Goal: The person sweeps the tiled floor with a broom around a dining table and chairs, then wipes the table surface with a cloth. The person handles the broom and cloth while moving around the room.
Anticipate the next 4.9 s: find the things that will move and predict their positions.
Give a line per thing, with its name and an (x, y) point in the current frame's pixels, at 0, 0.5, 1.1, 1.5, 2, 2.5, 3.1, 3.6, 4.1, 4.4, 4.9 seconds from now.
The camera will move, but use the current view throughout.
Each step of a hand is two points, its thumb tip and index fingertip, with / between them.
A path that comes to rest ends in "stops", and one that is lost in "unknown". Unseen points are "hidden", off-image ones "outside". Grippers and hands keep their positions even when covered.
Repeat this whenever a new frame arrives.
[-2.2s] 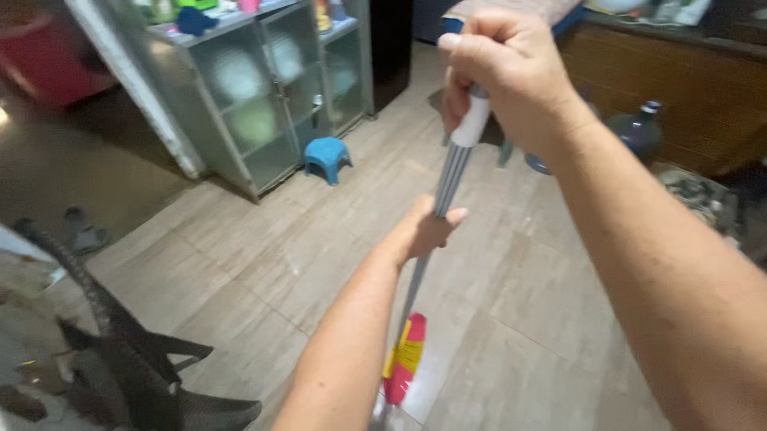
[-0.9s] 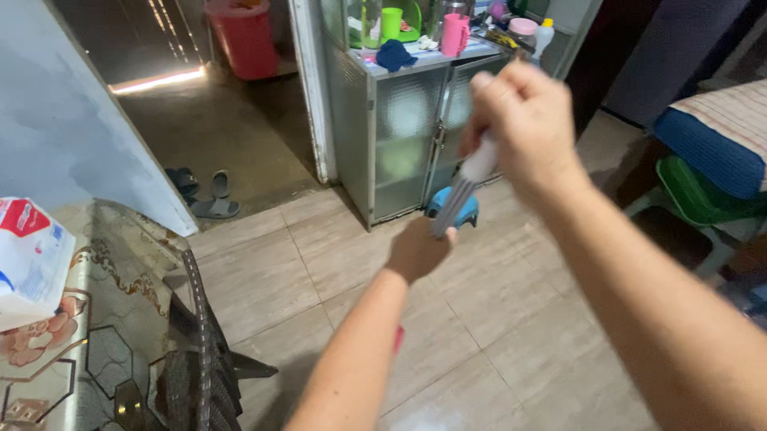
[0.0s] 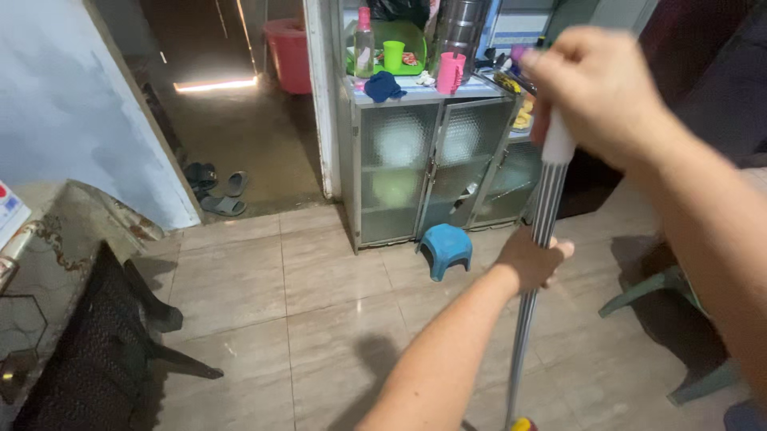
broom with striped handle and red-yellow head: (536, 266) (408, 205) (382, 158) (501, 147) (543, 164) (403, 160) (264, 224) (283, 164) (245, 127) (221, 63) (202, 113)
left hand: (569, 244)/(550, 258) (425, 216)/(412, 217) (413, 160)/(406, 166) (527, 138)/(510, 161) (545, 169)/(535, 175) (401, 164)/(394, 168) (286, 224)/(277, 232) (285, 151)/(282, 161) (263, 126)/(256, 129) (224, 74)/(213, 87) (213, 131)/(214, 140)
right hand: (529, 59)/(536, 89) (424, 84)/(434, 108) (457, 38)/(460, 61) (511, 2)/(522, 38) (553, 47)/(567, 61) (435, 74)/(444, 99) (204, 93)/(225, 113) (222, 56)/(242, 71) (239, 109)/(251, 107) outside (151, 38)/(167, 47)

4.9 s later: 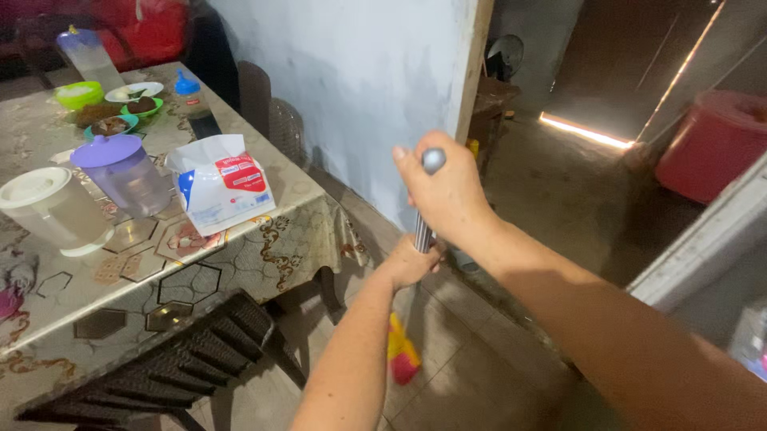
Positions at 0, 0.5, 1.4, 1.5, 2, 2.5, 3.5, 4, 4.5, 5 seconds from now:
broom with striped handle and red-yellow head: (421, 245) (399, 190) (472, 188) (456, 201) (483, 315) (431, 310) (292, 247) (225, 208) (233, 201) (164, 184)
white, red and blue tissue pack: (222, 187) (222, 187) (222, 187) (222, 187) (222, 187) (222, 187) (222, 187) (174, 183) (198, 188) (186, 193)
left hand: (441, 252)/(438, 259) (408, 190)/(403, 182) (502, 180)/(490, 183) (491, 198)/(490, 197) (519, 316)/(513, 291) (476, 313)/(447, 317) (279, 198)/(275, 217) (195, 164)/(191, 168) (203, 172)/(195, 162) (128, 173)/(119, 155)
right hand: (394, 159)/(411, 174) (386, 136)/(396, 148) outside/(532, 0) outside/(524, 19) (447, 285)/(478, 299) (438, 67)/(453, 123) (199, 148)/(222, 117) (114, 98)/(130, 75) (154, 103)/(181, 91) (60, 52)/(87, 21)

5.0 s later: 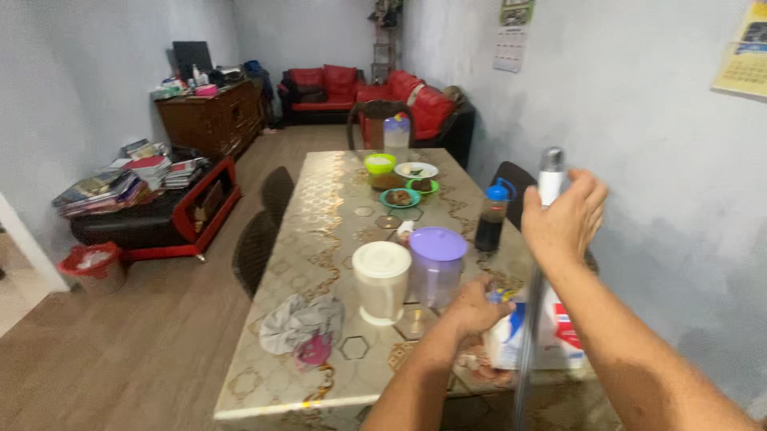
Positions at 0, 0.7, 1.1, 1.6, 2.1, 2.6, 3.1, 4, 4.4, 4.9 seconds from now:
broom with striped handle and red-yellow head: (531, 323) (535, 344) stops
grey and pink cloth: (302, 328) (327, 332) (332, 299) (342, 272) (367, 285) (362, 242) (370, 233) (353, 230) (356, 196) (373, 180)
white, red and blue tissue pack: (536, 333) (488, 300) stops
left hand: (514, 307)/(493, 277) (295, 352)/(296, 343) (310, 323)/(314, 309) (314, 293)/(331, 281) (316, 274)/(330, 272) (337, 235)/(342, 238) (346, 207)/(349, 210) (353, 203)/(355, 206) (362, 174)/(371, 171) (360, 177)/(369, 176)
right hand: (530, 191)/(576, 170) (305, 361)/(309, 333) (304, 318)/(318, 296) (317, 279)/(332, 265) (354, 284)/(380, 280) (346, 241)/(367, 233) (360, 234)/(377, 228) (348, 226)/(361, 230) (346, 195)/(358, 192) (373, 173)/(381, 179)

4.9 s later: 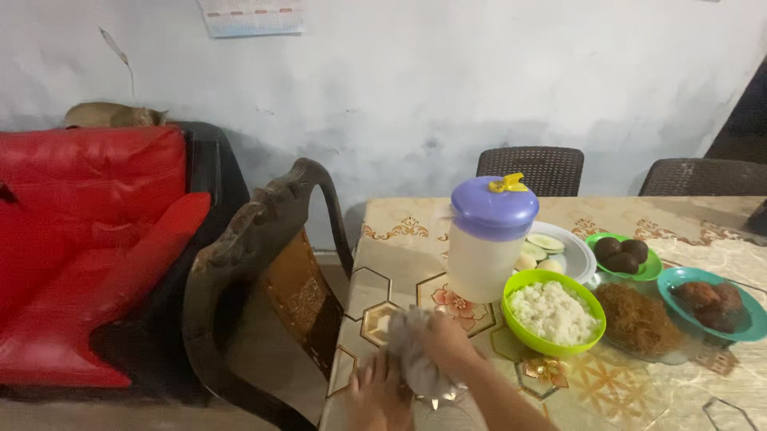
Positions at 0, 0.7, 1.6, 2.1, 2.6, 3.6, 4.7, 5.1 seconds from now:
grey and pink cloth: (422, 350) (436, 338) (387, 251) (449, 363) outside (548, 399) outside outside
left hand: (409, 380)/(392, 356) (394, 284)/(389, 275) (367, 251)/(352, 232) (397, 307)/(395, 312) (440, 401)/(426, 360) (502, 380)/(479, 370) outside outside
right hand: (414, 337)/(420, 329) (414, 346)/(422, 308) (353, 266)/(355, 248) (409, 389)/(416, 352) outside (535, 413)/(539, 380) outside outside

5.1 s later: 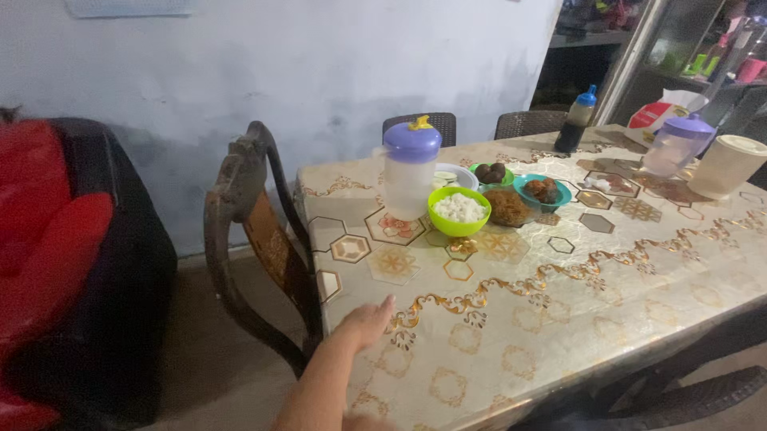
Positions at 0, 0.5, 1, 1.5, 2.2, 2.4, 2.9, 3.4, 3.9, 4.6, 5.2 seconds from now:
grey and pink cloth: (479, 316) (459, 318) (514, 285) (656, 252) (620, 225) (675, 213) (638, 186) outside (670, 226) outside outside
left hand: (391, 296)/(380, 315) (411, 283)/(405, 299) (459, 287)/(444, 288) (472, 267)/(461, 269) (564, 234)/(554, 234) (589, 229)/(569, 215) (588, 228)/(567, 212) (588, 220)/(567, 206) (612, 215)/(598, 220) (707, 214)/(673, 199) (695, 218)/(662, 201)
right hand: (406, 382)/(400, 355) (423, 344)/(417, 315) (501, 298)/(496, 278) (624, 247)/(631, 241) (613, 236)/(605, 221) (649, 211)/(643, 208) (617, 193)/(614, 182) (746, 219)/(744, 208) (658, 243)/(643, 222) outside (747, 204)/(747, 193)

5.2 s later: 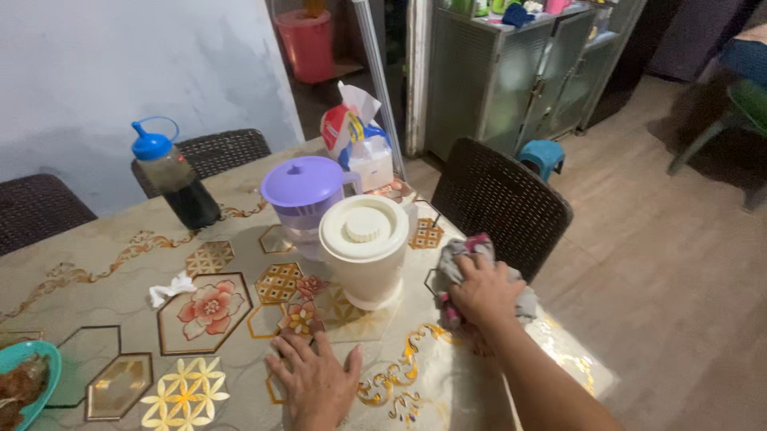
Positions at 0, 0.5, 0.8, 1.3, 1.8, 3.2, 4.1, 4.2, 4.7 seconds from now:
grey and pink cloth: (482, 284) (586, 381) (468, 409) outside outside outside outside outside outside
left hand: (354, 349)/(308, 320) (302, 371)/(288, 361) outside outside outside outside outside outside outside
right hand: (451, 287)/(459, 259) (565, 351)/(574, 344) (457, 410)/(476, 383) outside outside outside outside outside outside

